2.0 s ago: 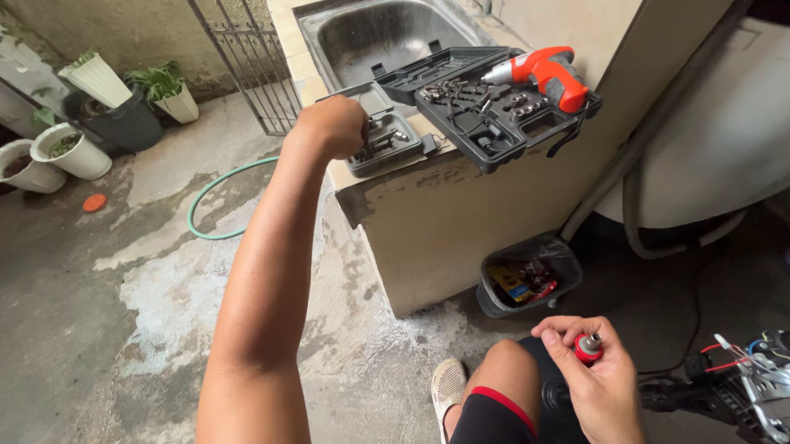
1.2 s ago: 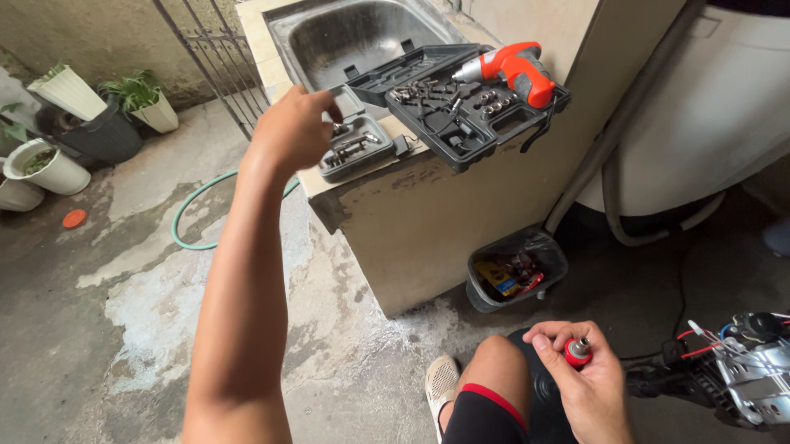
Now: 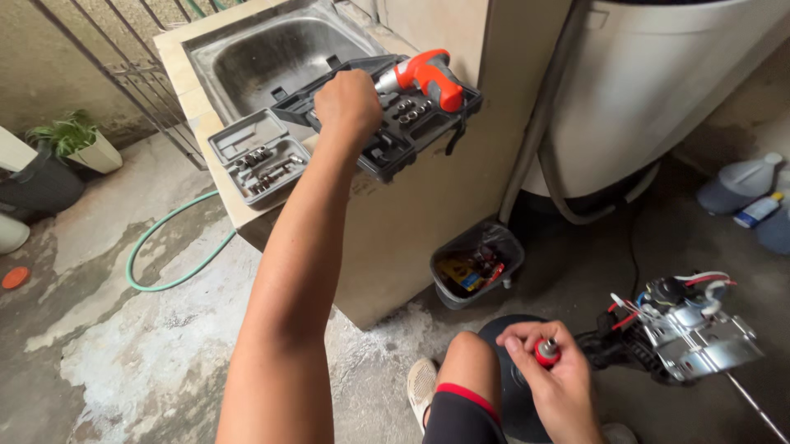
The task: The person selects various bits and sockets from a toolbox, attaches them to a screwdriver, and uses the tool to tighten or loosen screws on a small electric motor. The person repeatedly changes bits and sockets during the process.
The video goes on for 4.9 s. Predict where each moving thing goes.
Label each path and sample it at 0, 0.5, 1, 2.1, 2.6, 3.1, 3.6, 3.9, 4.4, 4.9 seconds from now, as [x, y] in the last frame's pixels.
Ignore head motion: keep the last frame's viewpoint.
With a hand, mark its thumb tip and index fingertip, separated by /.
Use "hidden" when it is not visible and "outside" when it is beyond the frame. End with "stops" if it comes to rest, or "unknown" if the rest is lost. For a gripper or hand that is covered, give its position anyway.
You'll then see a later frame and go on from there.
red and black ratchet screwdriver: [547, 353] [600, 343] [697, 439] outside outside outside outside outside outside outside
metal socket adapter bit: hidden [540, 321] [636, 407] outside outside outside outside outside outside outside
small chrome socket: hidden hidden [544, 389] [636, 432] [648, 440] [626, 412] [642, 431] [657, 442] outside outside
left hand: [363, 100]/[362, 100] [530, 339]/[526, 319] [530, 359]/[553, 349] [621, 429]/[625, 418] [639, 439]/[640, 425] [603, 403]/[618, 403] [626, 427]/[627, 416] outside/[638, 428] outside/[661, 434] outside
right hand: [514, 343]/[529, 349] [551, 336]/[550, 305] [647, 423]/[634, 394] outside outside outside/[685, 427] outside outside outside outside

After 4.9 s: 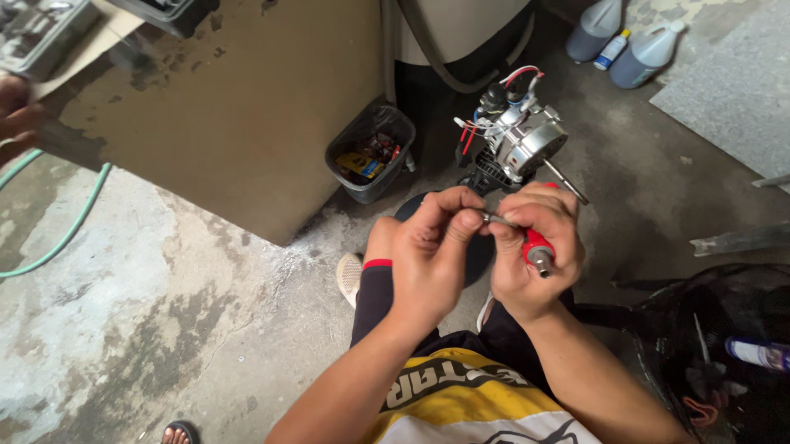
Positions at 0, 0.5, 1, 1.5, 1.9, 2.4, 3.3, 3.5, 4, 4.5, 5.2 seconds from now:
red and black ratchet screwdriver: [536, 250] [526, 237] [532, 261] [557, 282] [568, 294] [564, 279] [563, 285] [555, 280] [566, 288] [569, 288] [554, 291]
metal socket adapter bit: [502, 221] [485, 217] hidden hidden hidden [532, 244] [529, 259] [526, 247] [536, 258] [539, 257] [522, 261]
small chrome socket: [485, 217] hidden hidden hidden hidden [506, 234] hidden hidden hidden hidden hidden
black capacitor with red wires: [464, 155] hidden hidden hidden hidden hidden hidden hidden hidden [439, 123] [440, 77]
left hand: [474, 213]/[479, 204] [470, 225]/[466, 218] [481, 253]/[483, 246] [511, 254]/[515, 251] [537, 267]/[551, 265] [512, 238]/[516, 232] [530, 251]/[534, 243] [528, 237]/[532, 235] [433, 154]/[443, 154] [432, 116]/[432, 111] [449, 90]/[438, 71]
right hand: [492, 218]/[516, 213] [494, 215]/[504, 216] [510, 245]/[516, 251] [523, 263]/[526, 263] [547, 278]/[544, 281] [530, 252]/[542, 244] [530, 267]/[522, 276] [527, 257]/[534, 260] [536, 267]/[540, 265] [541, 266]/[542, 267] [525, 270]/[528, 268]

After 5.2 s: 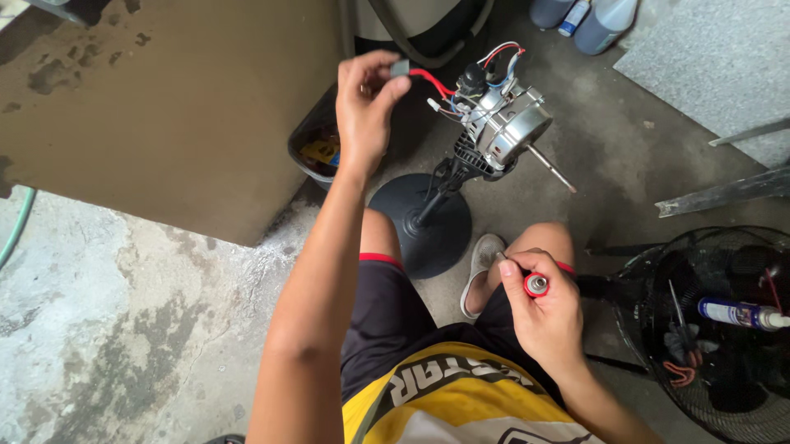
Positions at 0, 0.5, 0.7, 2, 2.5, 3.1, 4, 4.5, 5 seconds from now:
red and black ratchet screwdriver: [536, 285] [550, 273] [553, 272] [544, 276] [565, 290] [537, 286] [546, 275] [543, 271] [515, 247]
metal socket adapter bit: [501, 257] [518, 246] [519, 242] [510, 242] [532, 254] [520, 249] hidden hidden [470, 226]
small chrome socket: hidden hidden hidden [504, 230] [499, 232] [510, 250] [527, 257] [536, 257] [279, 148]
black capacitor with red wires: [397, 69] [430, 178] [439, 179] [468, 157] [468, 157] [468, 157] [468, 157] [468, 157] hidden
left hand: [408, 81]/[395, 62] [423, 192]/[416, 182] [436, 193]/[421, 178] [488, 227]/[506, 218] [492, 233]/[491, 221] [495, 246]/[500, 243] [530, 259]/[532, 248] [540, 268]/[544, 246] [292, 151]/[303, 139]
right hand: [505, 267]/[508, 263] [520, 254]/[520, 254] [524, 252]/[524, 252] [512, 253]/[514, 255] [528, 260]/[538, 255] [527, 263]/[531, 252] [538, 267]/[526, 265] [535, 267]/[520, 252] [479, 234]/[480, 233]

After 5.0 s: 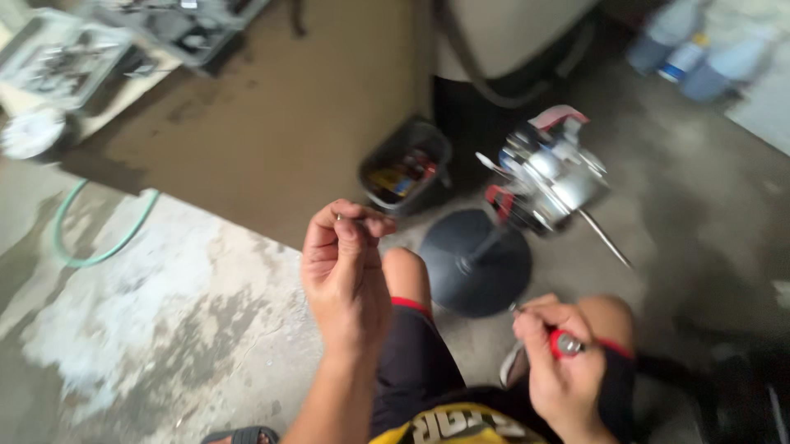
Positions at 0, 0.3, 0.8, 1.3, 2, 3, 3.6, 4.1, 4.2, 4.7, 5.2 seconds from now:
red and black ratchet screwdriver: [562, 343] [474, 240] [324, 32] [360, 98] [326, 95] [247, 33] [238, 25] outside outside [245, 5] [262, 31]
metal socket adapter bit: [516, 308] [433, 221] [276, 42] [310, 102] [293, 106] hidden [219, 39] [213, 20] [212, 18] [208, 31] [221, 54]
small chrome socket: [339, 218] [353, 198] [254, 32] [106, 104] hidden hidden hidden hidden hidden hidden hidden
small chrome socket: hidden hidden hidden hidden hidden hidden hidden hidden hidden [197, 42] [141, 89]
left hand: [351, 223]/[363, 211] [340, 172]/[356, 161] [251, 38]/[263, 32] [109, 109]/[94, 99] [137, 91]/[125, 89] [161, 110]/[149, 108] [163, 95]/[149, 94] [168, 99]/[163, 102] [158, 91]/[148, 91] [185, 40]/[207, 38] [149, 81]/[154, 84]
right hand: [525, 319]/[526, 318] [438, 235]/[436, 223] [283, 44]/[288, 36] [322, 114]/[322, 110] [294, 112]/[298, 113] [240, 38]/[231, 15] [236, 34]/[225, 17] [223, 7]/outside [223, 4]/outside [221, 21]/[221, 14] [235, 41]/[236, 42]

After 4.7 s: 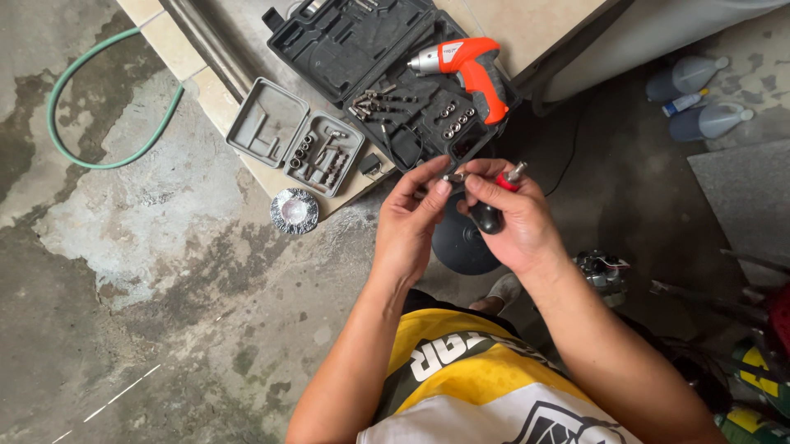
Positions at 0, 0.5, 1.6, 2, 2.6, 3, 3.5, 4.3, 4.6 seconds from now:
red and black ratchet screwdriver: [506, 184] [497, 186] [515, 210] [534, 232] [562, 255] [563, 254] [546, 276] [626, 316] [674, 369]
metal socket adapter bit: [459, 178] [448, 178] [480, 189] [490, 212] [513, 230] [520, 238] [530, 247] [632, 288] [663, 332]
small chrome socket: [444, 180] [326, 132] hidden hidden hidden hidden hidden hidden [665, 301]
metal bit extension holder: hidden hidden [448, 184] [473, 200] [504, 223] [510, 225] [518, 229] [634, 271] [659, 314]
left hand: [445, 189]/[444, 164] [338, 129]/[336, 126] [446, 194]/[451, 185] [469, 210]/[475, 196] [510, 233]/[513, 220] [520, 237]/[522, 237] [508, 219]/[519, 221] [603, 236]/[646, 270] [664, 281]/[689, 277]
right hand: [477, 180]/[475, 169] [470, 181]/[463, 171] [472, 201]/[480, 186] [491, 221]/[505, 204] [518, 241]/[536, 232] [520, 247]/[540, 233] [532, 287]/[531, 251] [610, 321]/[641, 277] [653, 365]/[674, 322]

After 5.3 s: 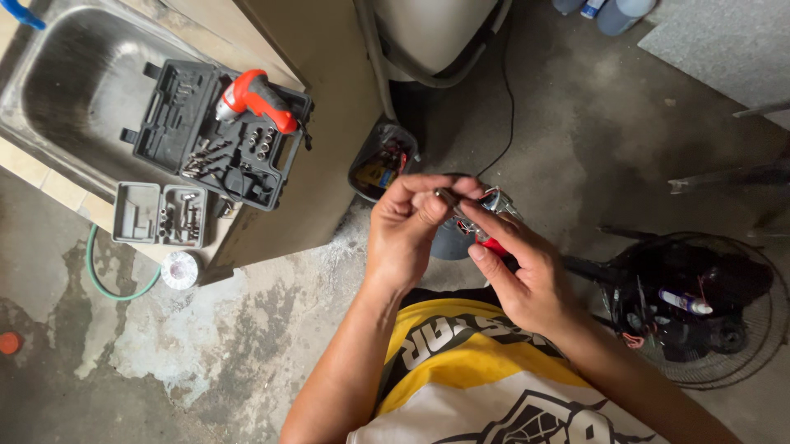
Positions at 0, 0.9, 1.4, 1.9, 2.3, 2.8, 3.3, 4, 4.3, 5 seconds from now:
red and black ratchet screwdriver: [491, 247] [483, 237] [505, 235] [488, 251] [495, 245] [496, 251] [501, 244] [511, 241] stops
metal socket adapter bit: [460, 212] [462, 221] [462, 225] [469, 235] [467, 219] [458, 224] [447, 222] [453, 226] [455, 227] [467, 222]
small chrome socket: [441, 194] [430, 204] [437, 214] [449, 222] [413, 196] [443, 213] [434, 204] [444, 224] [446, 224] [455, 217]
metal bit extension holder: [451, 202] [453, 216] [457, 223] [461, 230] [457, 210] [451, 219] hidden hidden hidden hidden
left hand: [438, 203]/[444, 182] [432, 214]/[432, 192] [442, 222]/[441, 205] [448, 225]/[447, 213] [407, 197]/[419, 180] [438, 218]/[439, 212] [424, 203]/[437, 199] [421, 231]/[433, 224] [421, 233]/[438, 224] [438, 210]/[436, 199]
right hand: [474, 250]/[470, 208] [478, 238]/[470, 211] [484, 238]/[467, 214] [487, 255]/[469, 224] [480, 243]/[467, 210] [470, 240]/[459, 208] [470, 232]/[453, 207] [474, 233]/[460, 213] [478, 236]/[463, 216] [481, 239]/[471, 214]

